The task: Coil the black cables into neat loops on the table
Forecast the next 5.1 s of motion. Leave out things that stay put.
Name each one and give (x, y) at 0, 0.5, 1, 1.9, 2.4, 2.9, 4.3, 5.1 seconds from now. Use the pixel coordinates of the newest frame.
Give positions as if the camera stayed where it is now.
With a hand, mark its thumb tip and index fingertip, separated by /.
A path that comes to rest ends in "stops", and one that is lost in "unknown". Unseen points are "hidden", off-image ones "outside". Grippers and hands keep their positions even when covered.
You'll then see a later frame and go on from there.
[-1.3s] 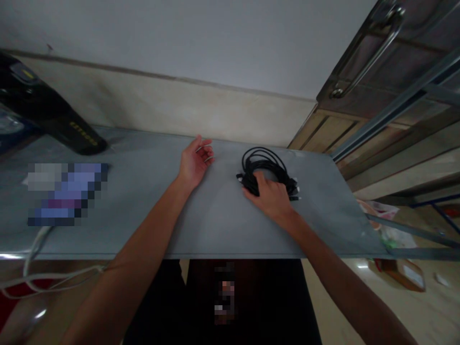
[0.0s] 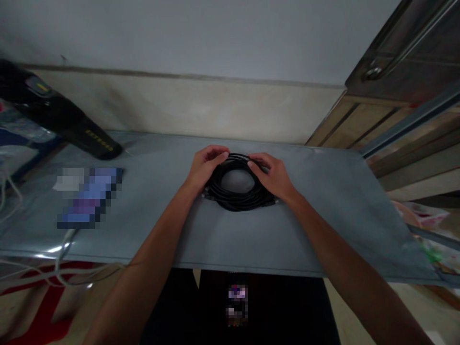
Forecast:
left hand: (231, 153)/(229, 151) (231, 152)/(229, 152) (215, 141)/(215, 144) (201, 135)/(206, 141) (202, 134)/(204, 141) (201, 133)/(205, 138) (192, 133)/(199, 135) (196, 133)/(200, 139)
right hand: (247, 161)/(246, 158) (249, 160)/(247, 160) (282, 141)/(268, 154) (292, 138)/(275, 156) (290, 140)/(275, 159) (288, 139)/(275, 158) (222, 207)/(231, 193) (224, 181)/(238, 179)

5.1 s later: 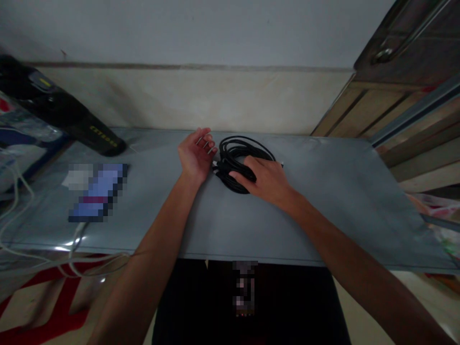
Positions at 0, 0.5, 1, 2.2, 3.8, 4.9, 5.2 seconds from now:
bundle of black cables: (243, 168) (244, 170) (244, 170) (258, 174) (252, 179) stops
thick black cable: (246, 159) (260, 139) hidden hidden outside outside hidden
left hand: (200, 125)/(204, 131) (198, 124)/(203, 129) (223, 128)/(223, 141) (256, 161)/(252, 161) (297, 309)/(297, 233) unknown
right hand: (229, 173)/(243, 171) (256, 146)/(266, 158) unknown

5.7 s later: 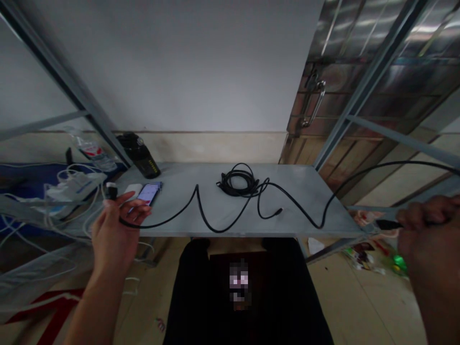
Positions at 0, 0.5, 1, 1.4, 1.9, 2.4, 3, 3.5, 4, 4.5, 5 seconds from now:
thick black cable: (260, 192) (258, 203) (230, 225) (232, 221) (254, 192) (317, 195) (291, 186) (287, 188) stops
left hand: (111, 195)/(132, 196) (183, 206)/(196, 206) (216, 223)/(224, 219) (221, 216)/(225, 216) (245, 204)/(251, 208) (254, 200)/(258, 194) (239, 195)/(244, 192) (226, 193)/(231, 192) (229, 191)/(228, 183) (226, 190)/(224, 184) (228, 189)/(227, 181)

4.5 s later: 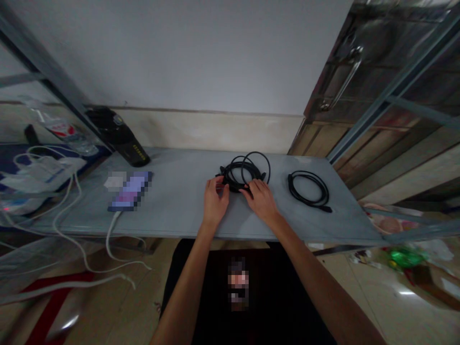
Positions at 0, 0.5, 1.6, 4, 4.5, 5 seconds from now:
thick black cable: (253, 171) (253, 171) (281, 138) (263, 197) (229, 221) (240, 214)
left hand: (226, 186)/(225, 179) (230, 185)/(228, 176) (230, 183)/(226, 179) (164, 220)/(163, 209) (208, 223)/(214, 217) (234, 211)/(234, 219)
right hand: (241, 191)/(244, 190) (239, 191)/(243, 187) (285, 119)/(269, 135) unknown

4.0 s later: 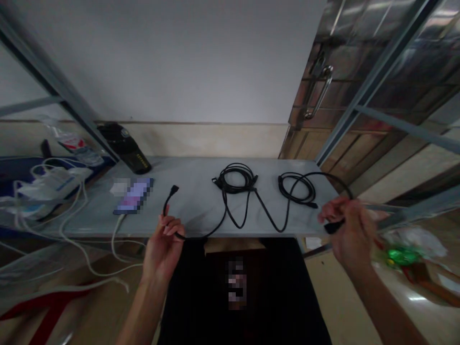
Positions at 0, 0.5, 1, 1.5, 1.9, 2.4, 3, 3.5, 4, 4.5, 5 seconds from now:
thick black cable: (254, 196) (223, 216) (233, 209) (271, 195) (313, 167) (294, 180) (288, 181) (290, 181) (300, 177) stops
left hand: (165, 218)/(165, 208) (204, 218)/(210, 214) (226, 206)/(227, 214) (256, 188)/(257, 194) (231, 192)/(233, 185) (231, 192)/(233, 187) (230, 190)/(230, 186) (229, 190)/(230, 184) stops

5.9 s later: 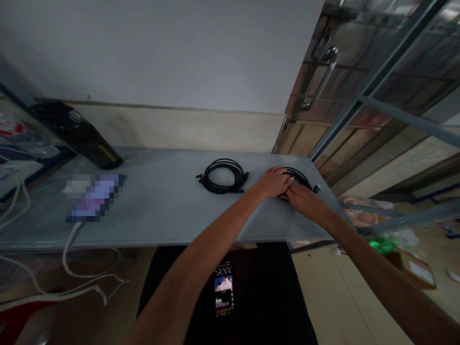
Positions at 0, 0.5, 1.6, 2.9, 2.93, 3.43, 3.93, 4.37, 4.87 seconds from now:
thick black cable: (298, 183) (296, 187) (287, 197) stops
thick black cable: (297, 178) (295, 183) (286, 189) stops
black cable: hidden hidden hidden (246, 163) (245, 163) (232, 169) (264, 149) (364, 58) hidden
left hand: (292, 180)/(292, 180) (285, 182)/(285, 163) (195, 182)/(195, 173) (205, 189)/(205, 181) (208, 190)/(208, 181) (219, 191)/(218, 180) (202, 184)/(204, 178) (212, 184)/(209, 180) (220, 194)/(209, 175)
right hand: (286, 197)/(283, 195) (307, 192)/(303, 185) (230, 193)/(233, 180) (245, 177)/(244, 175) (243, 178)/(243, 175) (228, 179)/(225, 180) (277, 147)/(272, 156) unknown

